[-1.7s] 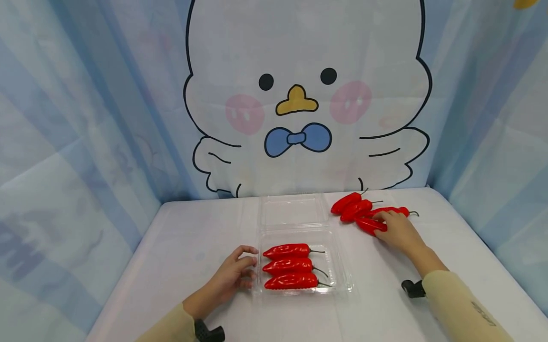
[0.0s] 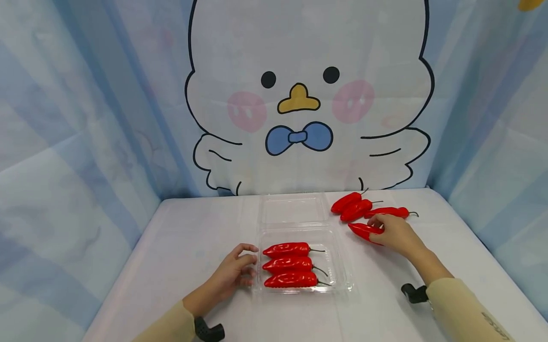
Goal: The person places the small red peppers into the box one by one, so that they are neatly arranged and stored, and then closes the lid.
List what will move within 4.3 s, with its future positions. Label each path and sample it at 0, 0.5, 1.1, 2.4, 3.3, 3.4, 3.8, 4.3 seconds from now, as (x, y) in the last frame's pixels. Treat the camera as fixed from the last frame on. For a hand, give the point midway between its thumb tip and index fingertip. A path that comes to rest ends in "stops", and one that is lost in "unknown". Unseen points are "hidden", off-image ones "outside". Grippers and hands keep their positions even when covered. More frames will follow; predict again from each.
small red pepper: (367, 233) (357, 227) (339, 234) (298, 269) (290, 276) stops
right hand: (369, 232) (359, 228) (341, 234) (301, 268) (286, 273) (286, 272) (289, 267) (301, 256)

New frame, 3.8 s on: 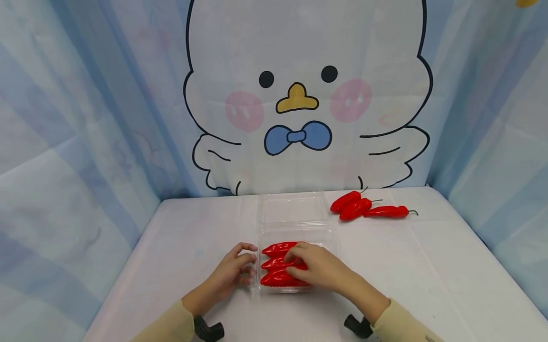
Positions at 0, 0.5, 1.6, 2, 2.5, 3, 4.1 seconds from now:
right hand: (288, 267) (300, 256) (348, 230) (368, 222) (383, 212) (386, 213) (390, 216)

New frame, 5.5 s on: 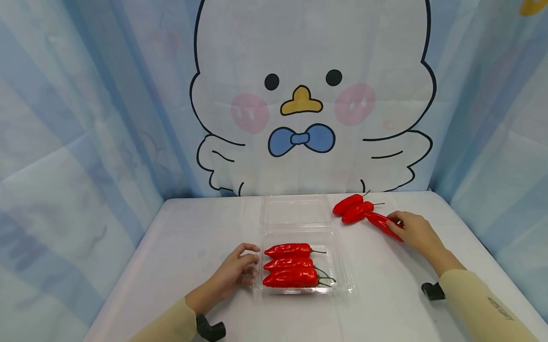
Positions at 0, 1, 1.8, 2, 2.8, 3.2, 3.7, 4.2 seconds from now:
small red pepper: (387, 226) (354, 222) (324, 237) (317, 242) (295, 257) (291, 261) stops
right hand: (388, 223) (357, 217) (327, 233) (320, 237) (297, 250) (292, 254) (292, 253) (300, 247)

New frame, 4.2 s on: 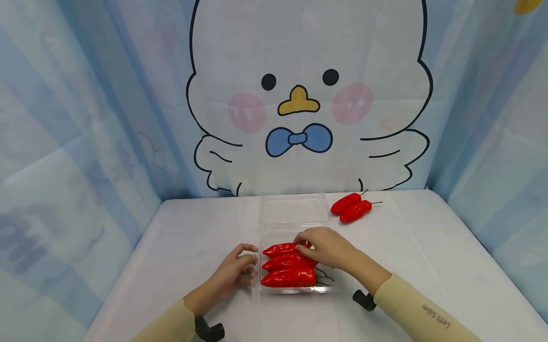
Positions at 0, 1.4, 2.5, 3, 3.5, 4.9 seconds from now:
small red pepper: (355, 211) (355, 211) (356, 213) (358, 217) (356, 218) (342, 210)
right hand: (298, 247) (331, 221) (359, 208) (364, 215) (360, 217) (348, 209)

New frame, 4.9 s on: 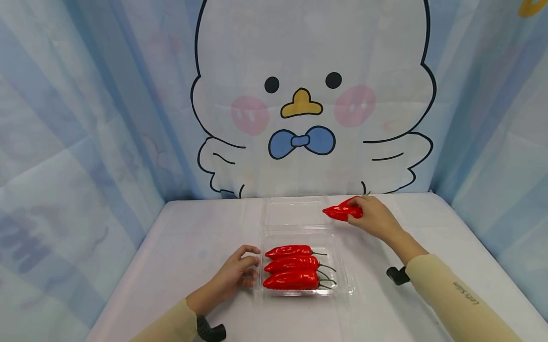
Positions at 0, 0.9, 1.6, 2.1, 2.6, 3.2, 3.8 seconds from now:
small red pepper: (344, 213) (313, 231) (298, 247) (288, 250) stops
right hand: (351, 211) (319, 229) (306, 245) (295, 249) (298, 246) (310, 236) (327, 218)

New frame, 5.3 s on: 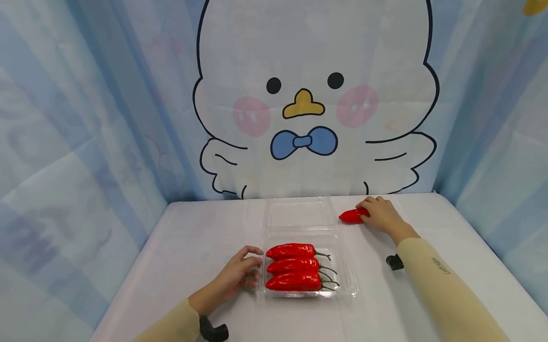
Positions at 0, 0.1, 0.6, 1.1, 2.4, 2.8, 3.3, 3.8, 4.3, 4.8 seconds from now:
small red pepper: (356, 217) (357, 216) (360, 222) (361, 220) (342, 217) (329, 219) (314, 227) (301, 235) (294, 240) (293, 239)
right hand: (360, 211) (361, 214) (365, 220) (366, 220) (346, 216) (334, 219) (319, 227) (306, 235) stops

